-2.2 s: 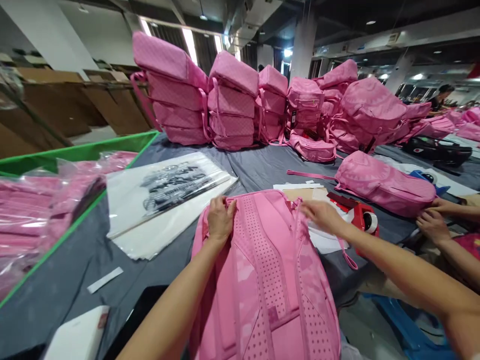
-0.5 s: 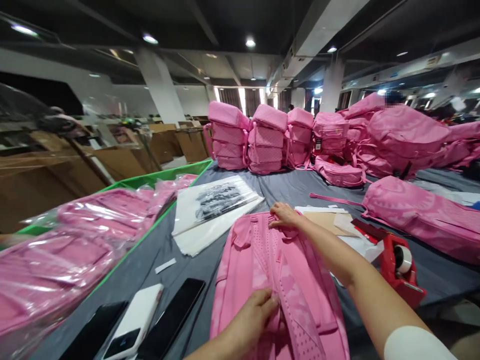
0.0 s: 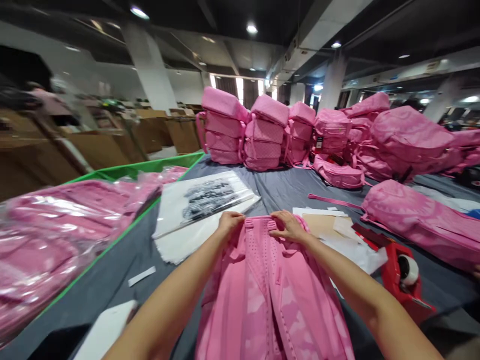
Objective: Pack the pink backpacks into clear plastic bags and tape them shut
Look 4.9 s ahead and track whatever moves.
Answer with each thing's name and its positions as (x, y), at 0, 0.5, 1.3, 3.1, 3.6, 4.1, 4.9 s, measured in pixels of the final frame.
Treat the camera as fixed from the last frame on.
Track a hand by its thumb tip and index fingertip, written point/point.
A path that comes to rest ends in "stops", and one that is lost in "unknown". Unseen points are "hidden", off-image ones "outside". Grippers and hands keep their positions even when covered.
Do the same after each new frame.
pink camouflage backpack: (271, 295) (275, 290) (277, 340) (273, 297) (262, 282) (256, 284) (258, 272)
left hand: (247, 215)/(244, 220) (259, 240)/(261, 227) (263, 248)/(254, 236) (266, 243)/(267, 234) (262, 244)/(269, 230) (258, 231)/(261, 221) unknown
right hand: (268, 234)/(268, 218) (268, 248)/(271, 228) (266, 250)/(265, 235) (239, 225)/(239, 226) (243, 242)/(240, 225) (244, 270)/(246, 249) (263, 327)/(264, 324)

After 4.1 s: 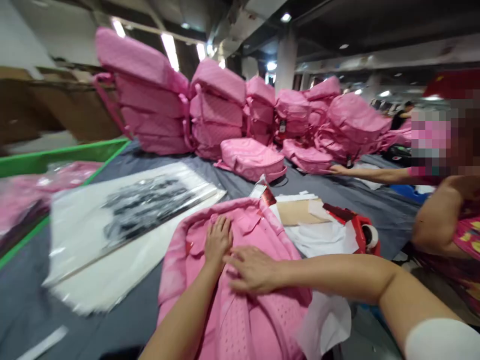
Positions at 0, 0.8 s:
pink camouflage backpack: (236, 285) (238, 275)
right hand: (220, 276)/(217, 253) (253, 330)/(254, 324)

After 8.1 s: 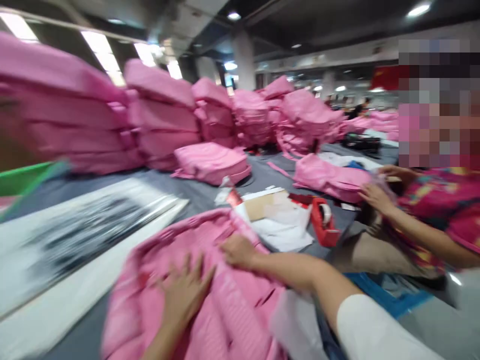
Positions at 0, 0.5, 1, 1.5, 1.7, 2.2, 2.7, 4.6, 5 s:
pink camouflage backpack: (206, 295) (228, 289) (217, 286) (207, 283) (216, 276) (214, 338) stops
clear plastic bag: hidden hidden (65, 236) (54, 223) (83, 209) (133, 255) (133, 264) (164, 227) (195, 283)
left hand: (208, 271)/(203, 256) (220, 262)/(206, 245) unknown
right hand: (227, 253)/(222, 254) (105, 252)/(111, 248) (82, 278)/(88, 278) (91, 169)/(98, 176) (107, 171)/(122, 176) (164, 267)/(177, 271) (97, 332)/(109, 311) (241, 225)/(238, 225) (296, 260)/(284, 246)

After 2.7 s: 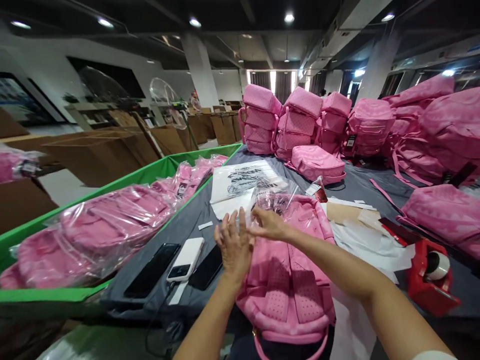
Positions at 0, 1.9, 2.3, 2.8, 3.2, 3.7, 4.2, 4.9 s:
pink camouflage backpack: (289, 270) (289, 270) (289, 270) (289, 270) (290, 275) (282, 220) stops
clear plastic bag: (266, 205) (276, 197) (285, 237) (289, 297) (290, 282) (278, 240) stops
red tag with white tissue sleeve: (349, 325) (349, 325) (349, 325) (349, 325) (349, 325) (349, 325) (335, 308) (337, 298)
left hand: (248, 234)/(242, 218) (251, 219)/(243, 228) (222, 260)/(223, 267) unknown
right hand: (248, 226)/(252, 221) (320, 222)/(317, 220) (370, 286)/(358, 264) (369, 340)/(363, 348) (338, 316)/(342, 328) (383, 297)/(382, 288) (329, 290)/(337, 279) (349, 329)/(336, 299)

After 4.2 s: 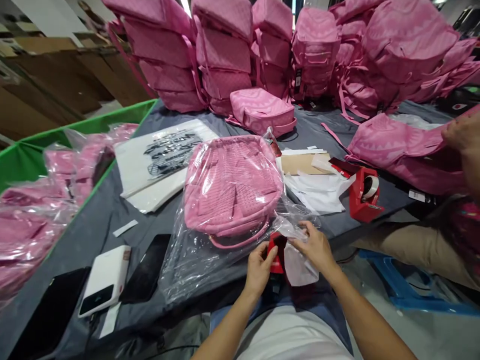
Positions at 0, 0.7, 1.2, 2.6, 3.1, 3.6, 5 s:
red tag with white tissue sleeve: (293, 255) (286, 255) (297, 257) (307, 242) (303, 238) (296, 244) (287, 279)
left hand: (278, 245)/(279, 248) (283, 247)/(284, 250) (286, 248)/(283, 256) (278, 246)/(279, 255) (286, 249)/(288, 256) (287, 244)/(288, 255) (282, 265)/(298, 261)
right hand: (289, 237)/(296, 225) (306, 264)/(293, 247) (307, 253)/(306, 254) (286, 261)/(288, 235) (296, 249)/(293, 246) (292, 266)/(286, 257) (322, 252)/(313, 243)

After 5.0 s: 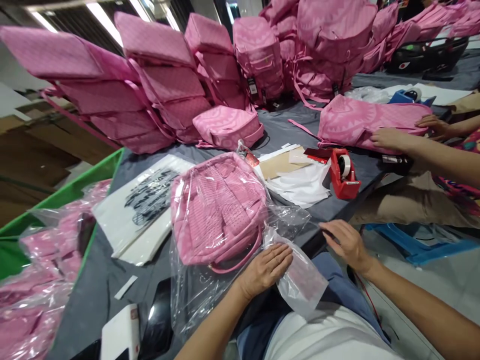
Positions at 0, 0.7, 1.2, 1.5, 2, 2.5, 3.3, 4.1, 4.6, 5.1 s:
clear plastic bag: (220, 230) (234, 218) (229, 221) (234, 226) (235, 233) (240, 229) (236, 232) (228, 230) (227, 228) (227, 224)
left hand: (283, 265)/(295, 256) (280, 192)/(279, 198) (292, 189)/(288, 187) (271, 270)/(274, 259) (192, 345)/outside unknown
right hand: (317, 239)/(307, 234) (298, 183)/(289, 182) (311, 206)/(310, 203) (320, 223)/(323, 224) (324, 230)/(326, 229) (309, 221)/(316, 223) (319, 226)/(313, 222) (293, 204)/(297, 207) (298, 201)/(299, 205) (294, 197)/(300, 200)

